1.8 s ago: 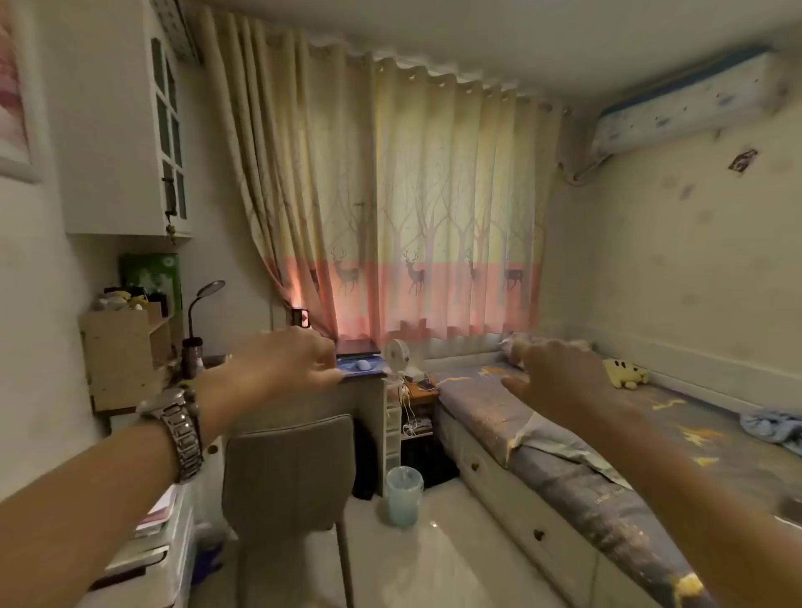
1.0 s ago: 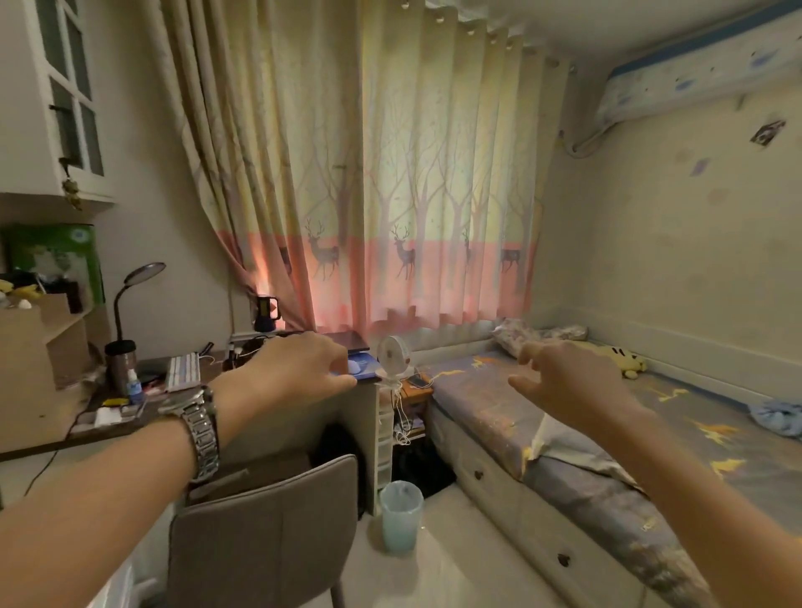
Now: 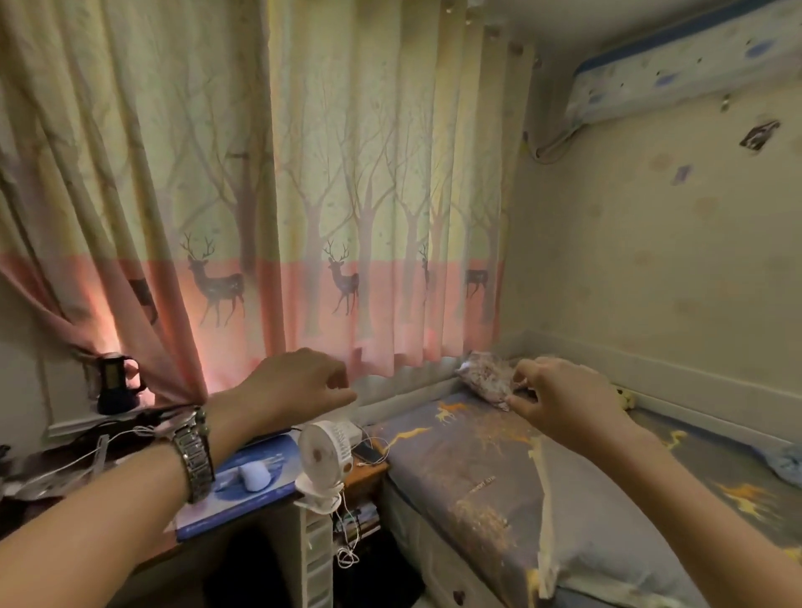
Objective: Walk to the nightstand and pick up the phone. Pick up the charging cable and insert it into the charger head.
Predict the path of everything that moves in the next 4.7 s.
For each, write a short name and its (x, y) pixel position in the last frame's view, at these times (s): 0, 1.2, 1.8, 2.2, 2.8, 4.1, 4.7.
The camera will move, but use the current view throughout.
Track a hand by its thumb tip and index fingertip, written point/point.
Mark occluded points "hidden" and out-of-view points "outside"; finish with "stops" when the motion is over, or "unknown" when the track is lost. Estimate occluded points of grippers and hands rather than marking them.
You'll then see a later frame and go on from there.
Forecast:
black smartphone: (367, 451) (367, 451) (367, 451) (367, 451) (367, 451) (363, 447) (346, 450)
left hand: (360, 388)/(346, 387) (402, 370)/(393, 373) (383, 370)/(375, 375) (366, 389)/(360, 395) (358, 436)/(357, 443) (365, 465)/(360, 467) (348, 459)/(343, 461)
right hand: (503, 388)/(509, 374) (457, 377)/(458, 373) (411, 381)/(411, 379) (387, 393)/(387, 393) (376, 429)/(375, 428) (361, 457)/(368, 445) (343, 458)/(351, 450)

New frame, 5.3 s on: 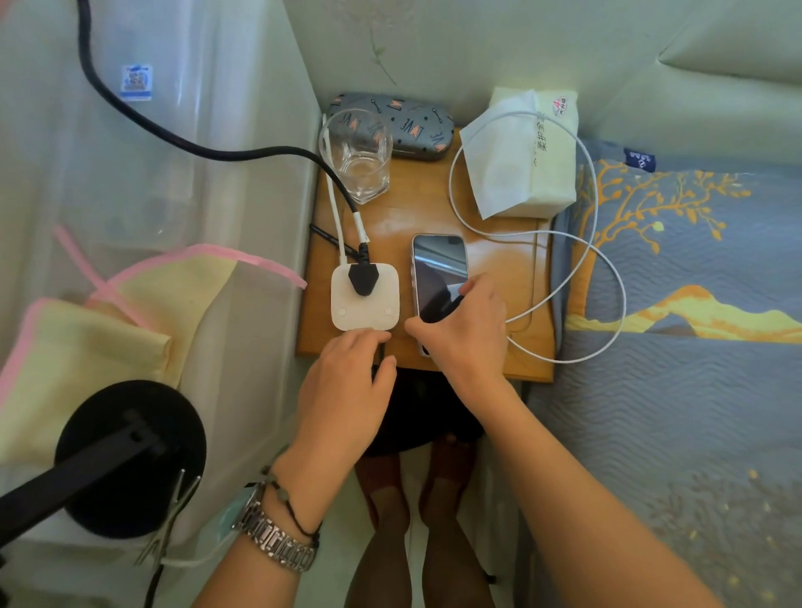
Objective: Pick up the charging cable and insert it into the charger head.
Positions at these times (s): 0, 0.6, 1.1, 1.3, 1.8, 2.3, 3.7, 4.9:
white charging cable: (597, 194) (597, 194) (597, 194) (597, 194) (586, 204) (587, 208) (611, 196) (540, 130)
left hand: (391, 348)/(387, 323) (393, 348)/(389, 324) (428, 347)/(423, 318) (460, 347)/(455, 318) (467, 348)/(462, 323) (474, 342)/(472, 321) (485, 320)/(479, 314) (379, 317)/(350, 305)
right hand: (406, 319)/(455, 292) (423, 307)/(466, 287) (488, 316)/(521, 273) (517, 339)/(533, 301) (506, 324)/(513, 315) (520, 323)/(519, 323) (495, 307)/(477, 289) (385, 381)/(393, 383)

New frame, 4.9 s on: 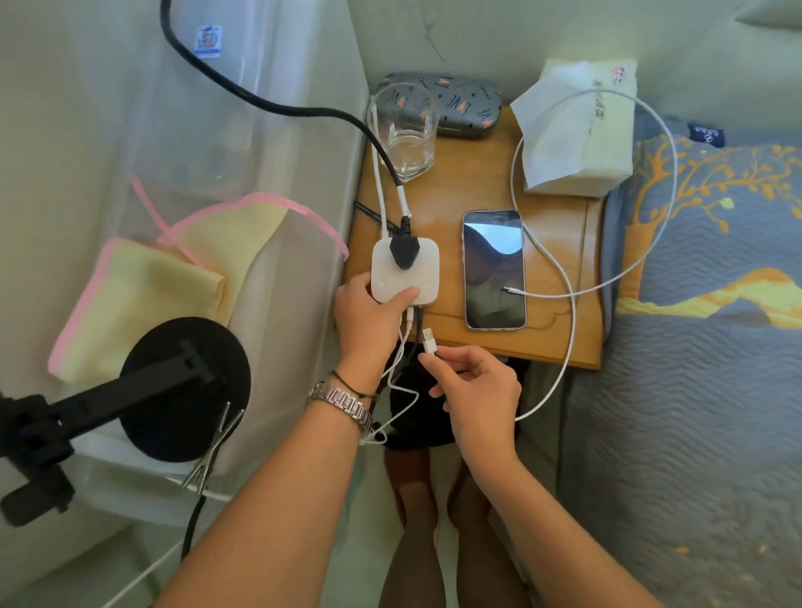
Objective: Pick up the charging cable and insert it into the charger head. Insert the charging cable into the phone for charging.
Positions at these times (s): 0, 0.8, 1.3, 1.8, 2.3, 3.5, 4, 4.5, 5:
white charging cable: (597, 90) (583, 90) (577, 92) (577, 93) (578, 94) (587, 92) (595, 87) (592, 90) (577, 131)
white square charger hub: (406, 271) (428, 264) (430, 262) (429, 261) (429, 261) (415, 269) (420, 271) (422, 286) (422, 286)
left hand: (418, 289)/(389, 279) (418, 289)/(392, 263) (417, 283)/(395, 253) (413, 284)/(393, 253) (415, 282)/(391, 246) (396, 289)/(389, 247) (417, 268)/(406, 229) (501, 257)/(497, 208) (494, 248)/(487, 187)
right hand: (422, 351)/(430, 351) (418, 327)/(415, 328) (420, 309)/(411, 328) (418, 311)/(406, 333) (422, 305)/(424, 309) (430, 330)/(438, 321) (539, 301)/(541, 288) (533, 292)/(532, 290) (525, 338)/(528, 335)

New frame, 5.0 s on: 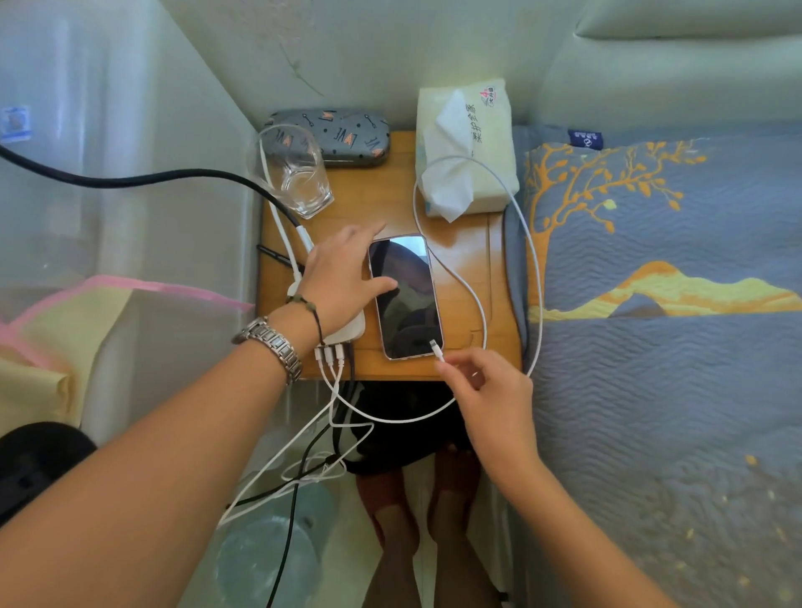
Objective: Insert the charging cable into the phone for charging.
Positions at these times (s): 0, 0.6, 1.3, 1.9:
white charging cable: (445, 158) (440, 178) stops
right hand: (438, 364)/(440, 361) (424, 375)/(422, 374) (418, 370)/(416, 372) (418, 366)/(418, 369)

